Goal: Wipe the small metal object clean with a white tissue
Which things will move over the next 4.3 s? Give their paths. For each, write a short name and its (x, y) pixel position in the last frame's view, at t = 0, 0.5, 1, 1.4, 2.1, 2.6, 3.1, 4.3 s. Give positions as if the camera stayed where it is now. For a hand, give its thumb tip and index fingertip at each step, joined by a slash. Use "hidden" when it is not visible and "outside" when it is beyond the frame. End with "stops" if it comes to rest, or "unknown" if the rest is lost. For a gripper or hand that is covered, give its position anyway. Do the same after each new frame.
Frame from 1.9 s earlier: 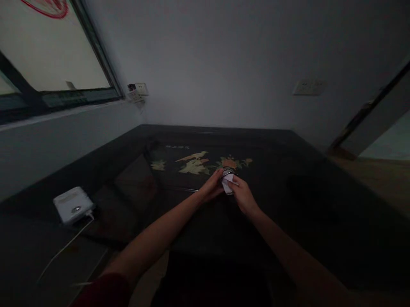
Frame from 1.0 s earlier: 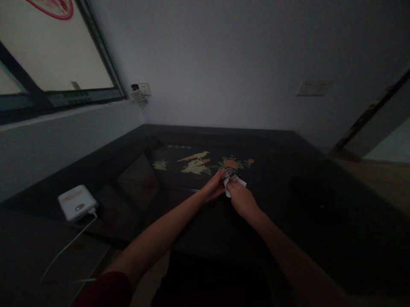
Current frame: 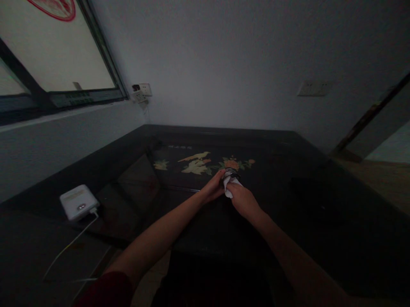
right hand: (233, 192)/(224, 191) (232, 192)/(222, 190) (228, 187)/(223, 184) (231, 190)/(225, 188) (228, 185)/(225, 183) (229, 190)/(224, 188) (230, 182)/(229, 175) (229, 183)/(224, 181)

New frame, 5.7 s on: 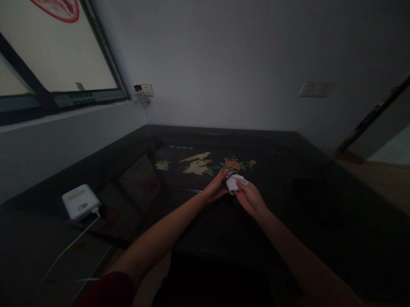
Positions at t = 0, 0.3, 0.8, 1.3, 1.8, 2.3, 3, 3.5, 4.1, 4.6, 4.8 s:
white tissue: (234, 182) (231, 183) (233, 185) (235, 182) (230, 185) (232, 186) (231, 184) (240, 171) (232, 179) (228, 178) (231, 176)
left hand: (227, 171)/(232, 172) (227, 172)/(231, 173) (228, 172)/(231, 173) (227, 171)/(232, 172) (228, 172)/(232, 173) (229, 173)/(232, 173) (227, 171)/(232, 173) (217, 166)/(227, 169) (224, 169)/(236, 174) stops
right hand: (235, 180)/(232, 176) (231, 189)/(226, 190) (233, 191)/(227, 186) (235, 182)/(234, 178) (235, 194)/(226, 194) (236, 194)/(225, 193) (234, 193)/(228, 194) (244, 178)/(238, 172) (236, 187)/(225, 182) (230, 193)/(223, 186) (232, 191)/(225, 183)

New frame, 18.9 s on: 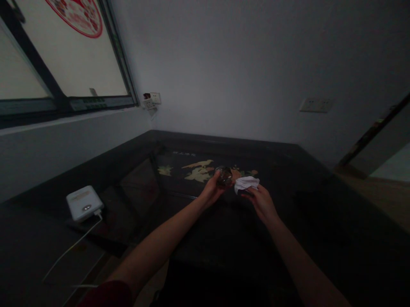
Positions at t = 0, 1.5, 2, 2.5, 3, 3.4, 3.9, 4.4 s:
small shiny metal object: (224, 177) (234, 187) (236, 196) (243, 190) (242, 190) (237, 191) (244, 192) (236, 191)
white tissue: (246, 183) (240, 180) (238, 182) (224, 182) (230, 185) (229, 185) (237, 189) (230, 184)
left hand: (219, 170)/(227, 172) (235, 186)/(238, 186) (234, 183)/(240, 188) (231, 182)/(229, 179) (229, 177)/(236, 181) (226, 176)/(236, 177) (238, 188)/(239, 177) (228, 178)/(234, 176)
right hand: (246, 186)/(245, 183) (252, 179)/(245, 181) (241, 185)/(236, 181) (251, 180)/(243, 181) (255, 181)/(245, 181) (245, 185)/(241, 186) (252, 183)/(237, 182) (239, 187)/(235, 184)

